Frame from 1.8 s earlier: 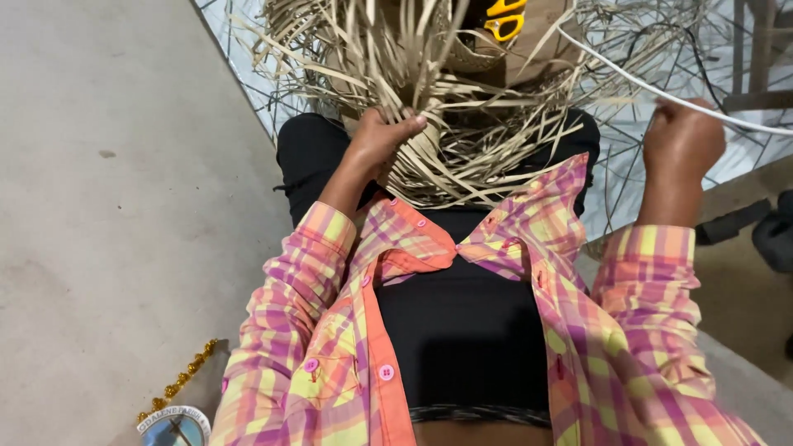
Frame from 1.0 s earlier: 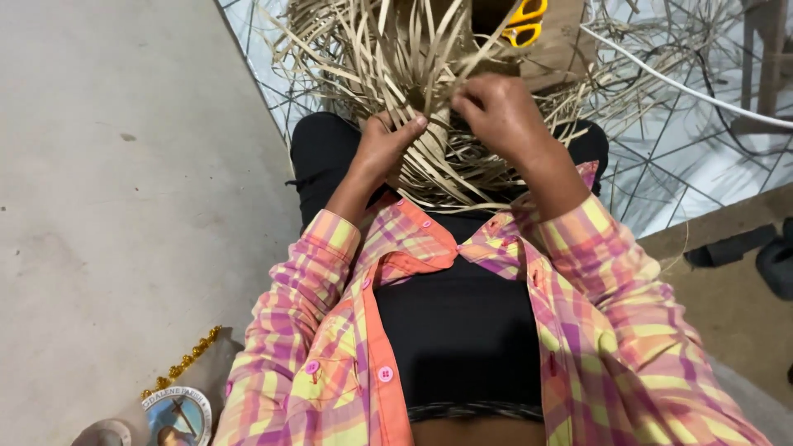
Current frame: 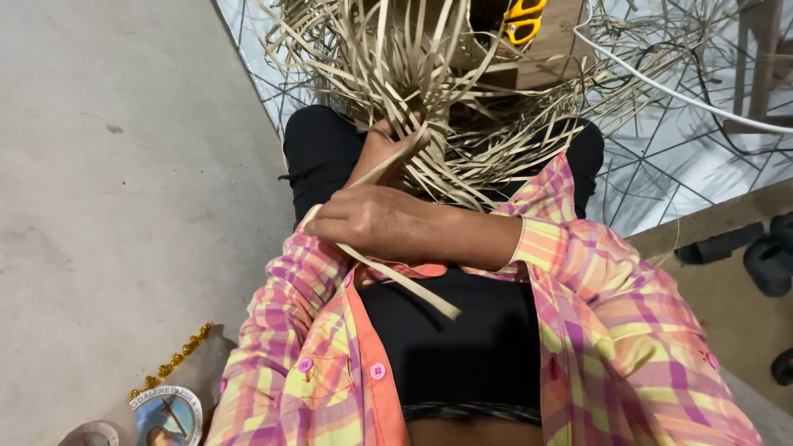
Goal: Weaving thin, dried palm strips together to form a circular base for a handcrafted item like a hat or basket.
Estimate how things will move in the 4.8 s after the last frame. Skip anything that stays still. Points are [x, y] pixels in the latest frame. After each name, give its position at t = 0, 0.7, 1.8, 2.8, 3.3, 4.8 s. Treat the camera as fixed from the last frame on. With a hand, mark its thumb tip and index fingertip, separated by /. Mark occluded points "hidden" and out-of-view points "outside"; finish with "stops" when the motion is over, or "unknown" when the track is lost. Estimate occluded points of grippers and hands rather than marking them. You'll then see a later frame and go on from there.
partly woven palm strip basket: [421, 105] [418, 114] [422, 107] [409, 96] [415, 100] [427, 127]
left hand: [425, 132]/[422, 128] [422, 147]/[404, 128] [421, 139]/[426, 118] [420, 136]/[412, 98] [380, 181]/[416, 96] [416, 153]/[406, 152]
right hand: [323, 232]/[314, 233] [323, 227]/[317, 216] [447, 112]/[458, 92] [417, 104]/[421, 112] [412, 109]/[414, 116] [455, 114]/[448, 101]

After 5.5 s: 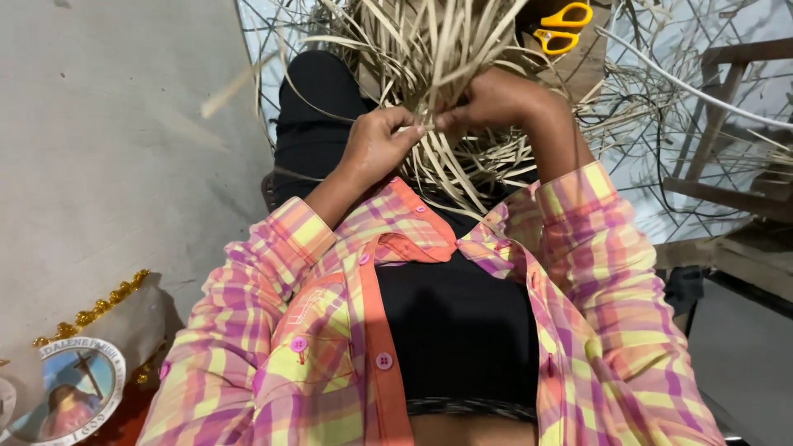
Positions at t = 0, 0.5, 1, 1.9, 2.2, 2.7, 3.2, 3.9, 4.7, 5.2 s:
left hand: [417, 132]/[410, 131] [417, 140]/[408, 146] [415, 145]/[406, 150] [407, 150]/[407, 151] [413, 152]/[413, 151] [411, 139]/[413, 136] [407, 134]/[410, 126] [405, 131]/[405, 124] [402, 130]/[403, 131] [409, 139]/[409, 142]
right hand: [444, 131]/[443, 122] [448, 132]/[437, 124] [458, 134]/[447, 126] [449, 139]/[443, 129] [447, 112]/[457, 105] [445, 106]/[455, 113] [423, 6]/outside [438, 92]/[432, 85] [460, 101]/[456, 94] [445, 123]/[448, 130]

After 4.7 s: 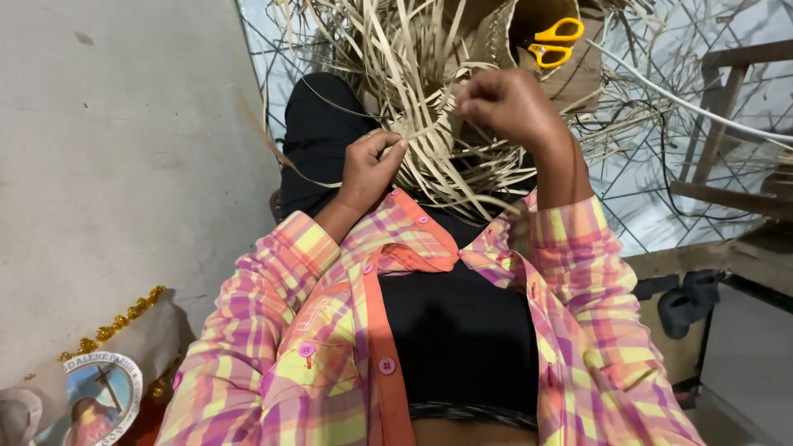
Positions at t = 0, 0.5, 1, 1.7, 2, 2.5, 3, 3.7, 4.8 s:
left hand: [404, 145]/[404, 146] [410, 154]/[411, 157] [407, 154]/[409, 156] [408, 162]/[412, 154] [408, 163]/[410, 158] [409, 158]/[414, 153] [409, 155]/[411, 147] [402, 146]/[400, 148] [414, 148]/[407, 150]
right hand: [459, 116]/[455, 109] [445, 137]/[448, 144] [435, 146]/[448, 159] [411, 147]/[413, 144] [408, 134]/[413, 126] [429, 190]/[431, 185] [429, 156]/[443, 160] [426, 178]/[423, 177] [409, 141]/[416, 145]

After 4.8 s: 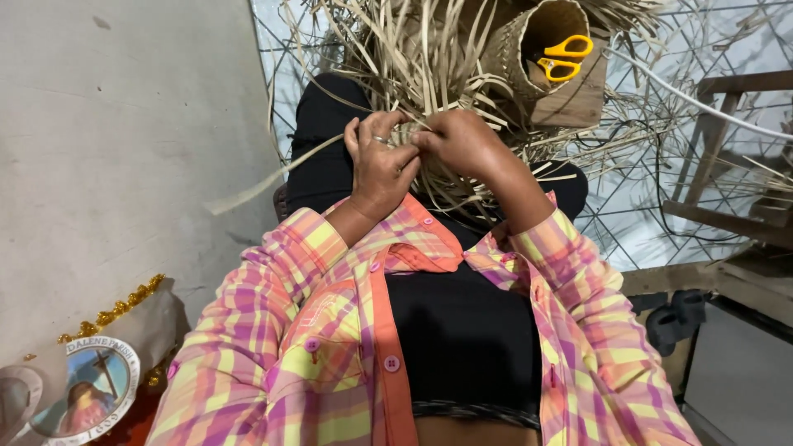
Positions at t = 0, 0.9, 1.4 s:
left hand: [424, 151]/[417, 152] [422, 148]/[424, 142] [420, 147]/[425, 136]
right hand: [419, 143]/[425, 148] [435, 207]/[447, 205] [554, 212]/[549, 193]

